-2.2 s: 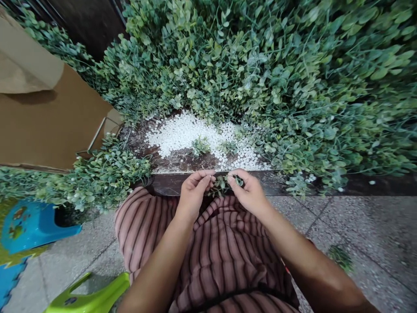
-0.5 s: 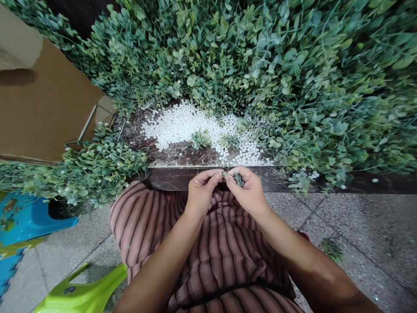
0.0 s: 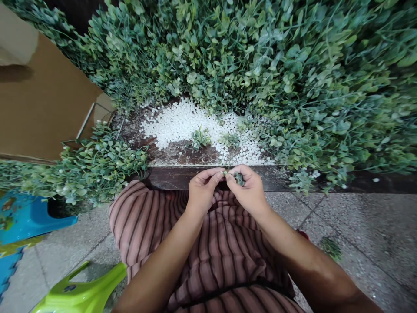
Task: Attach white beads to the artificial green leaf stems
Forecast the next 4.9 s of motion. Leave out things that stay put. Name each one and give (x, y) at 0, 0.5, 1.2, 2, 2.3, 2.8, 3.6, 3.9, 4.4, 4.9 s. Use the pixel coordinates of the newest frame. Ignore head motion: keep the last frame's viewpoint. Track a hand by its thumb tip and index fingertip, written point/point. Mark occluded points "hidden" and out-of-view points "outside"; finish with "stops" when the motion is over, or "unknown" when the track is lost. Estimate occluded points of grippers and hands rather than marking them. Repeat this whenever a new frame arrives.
green leaf sprig with white beads: (236, 178) (235, 178) (232, 178) (230, 175) (230, 173) (230, 173) (227, 173) (228, 173) (225, 177) (245, 158)
left hand: (224, 173)/(223, 172) (225, 173)/(223, 172) (221, 173)/(220, 172) (217, 171)/(221, 169) (217, 169)/(220, 168) (218, 170)/(220, 168) (215, 170)/(217, 169) (217, 170)/(220, 170) (219, 174)/(218, 169) (217, 170)/(216, 166)
right hand: (228, 177)/(230, 181) (227, 176)/(228, 180) (223, 175)/(224, 180) (222, 173)/(224, 176) (222, 172)/(223, 177) (221, 171)/(223, 176) (218, 171)/(220, 176) (219, 171)/(221, 176) (217, 185)/(212, 168) (248, 157)/(244, 153)

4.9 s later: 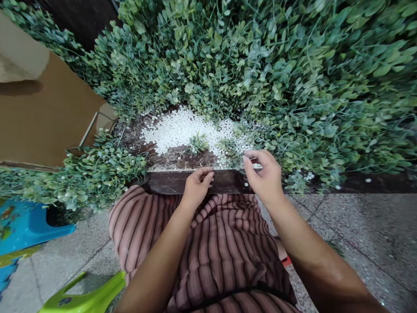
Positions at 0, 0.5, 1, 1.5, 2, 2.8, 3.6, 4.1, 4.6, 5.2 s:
green leaf sprig with white beads: (240, 161) (225, 162) (235, 153) (233, 156) (220, 180) (222, 186) (222, 189) stops
left hand: (214, 174)/(213, 170) (214, 169)/(218, 163) (213, 166)/(216, 165) (213, 165)/(213, 165) (215, 172)/(215, 168) (217, 173)/(217, 172) stops
right hand: (242, 160)/(239, 157) (225, 168)/(224, 162) (231, 154)/(227, 155) (234, 153)/(230, 156) (220, 175)/(219, 183) stops

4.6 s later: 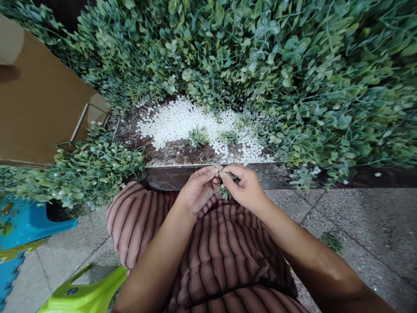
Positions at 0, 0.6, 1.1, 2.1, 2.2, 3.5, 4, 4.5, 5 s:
green leaf sprig with white beads: (225, 187) (225, 187) (225, 187) (222, 171) (221, 173) (243, 172) (245, 174) (245, 176) (244, 171)
small green leaf sprig: (198, 136) (198, 136) (198, 136) (198, 136) (198, 136) (198, 136) (197, 133) (291, 52) hidden
left hand: (219, 171)/(219, 170) (218, 172)/(218, 169) (218, 172)/(218, 171) (213, 174)/(211, 166) (216, 175)/(213, 167) (188, 141)/(191, 140) (191, 139)/(191, 132) (278, 75)/(292, 58) (195, 145)/(199, 142)
right hand: (222, 174)/(219, 181) (222, 174)/(220, 180) (222, 174)/(219, 180) (226, 153)/(225, 162) (226, 154)/(224, 163) (234, 169)/(234, 172) (236, 167)/(235, 170) (238, 170)/(238, 173) (237, 167)/(237, 168)

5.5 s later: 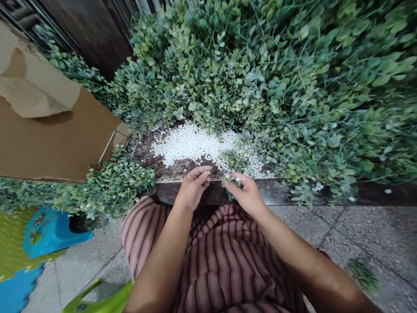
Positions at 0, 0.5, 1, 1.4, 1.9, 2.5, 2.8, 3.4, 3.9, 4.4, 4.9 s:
left hand: (210, 172)/(210, 168) (217, 183)/(216, 179) (219, 187)/(218, 181) (220, 189)/(220, 184) (222, 189)/(221, 185) (226, 188)/(225, 186) (229, 191)/(226, 185) (224, 187)/(222, 182) (223, 188)/(222, 185) (225, 190)/(223, 188) (223, 192)/(220, 190)
right hand: (225, 181)/(225, 182) (221, 187)/(220, 186) (224, 188)/(225, 190) (225, 190)/(228, 192) (226, 191)/(227, 193) (226, 189)/(229, 192) (224, 188)/(227, 189) (220, 190)/(225, 191) stops

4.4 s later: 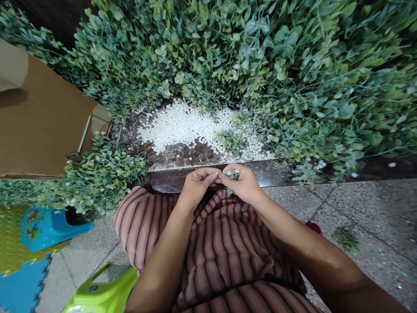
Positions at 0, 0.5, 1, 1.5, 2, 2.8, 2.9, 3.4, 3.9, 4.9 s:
green leaf sprig with white beads: (232, 177) (232, 177) (232, 176) (230, 175) (228, 175) (224, 171) (210, 165) hidden hidden hidden
pale green leaf sprig: (228, 140) (228, 140) (228, 140) (228, 140) (228, 140) (228, 140) (228, 140) (224, 138) (231, 137) (245, 131)
left hand: (222, 175)/(220, 173) (220, 177)/(216, 175) (220, 178)/(216, 175) (219, 175)/(215, 174) (217, 173)/(215, 173) (224, 180)/(216, 165) (210, 175)/(215, 165) (29, 243)/(44, 196) (15, 202)/(19, 193) (191, 163)/(191, 156)
right hand: (219, 176)/(224, 177) (220, 176)/(224, 178) (220, 176)/(224, 178) (217, 173)/(221, 175) (216, 173)/(220, 176) (215, 159)/(218, 163) (197, 151)/(200, 156) (212, 139)/(215, 130) (233, 142)/(234, 131) (240, 110)/(244, 117)

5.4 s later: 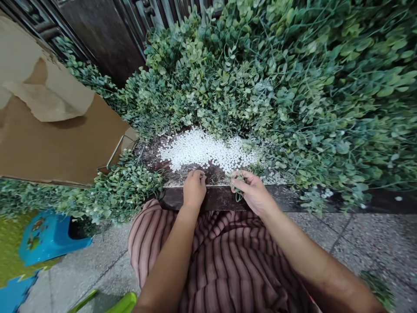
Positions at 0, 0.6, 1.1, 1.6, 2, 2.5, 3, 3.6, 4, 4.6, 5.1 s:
pale green leaf sprig: (238, 184) (229, 191) stops
left hand: (203, 177)/(205, 177) (218, 191)/(217, 187) (220, 195)/(216, 189) (217, 198)/(213, 196) (218, 198)/(213, 196) (218, 199)/(213, 198) (219, 201)/(213, 200) (221, 198)/(217, 199) stops
right hand: (230, 180)/(233, 177) (221, 193)/(224, 189) (220, 197)/(223, 194) (220, 198)/(224, 198) (220, 197)/(226, 199) (221, 199)/(227, 202) (221, 200)/(223, 199) (221, 199)/(223, 202) (217, 193)/(221, 196) (216, 195)/(222, 199) (216, 198)/(222, 199)

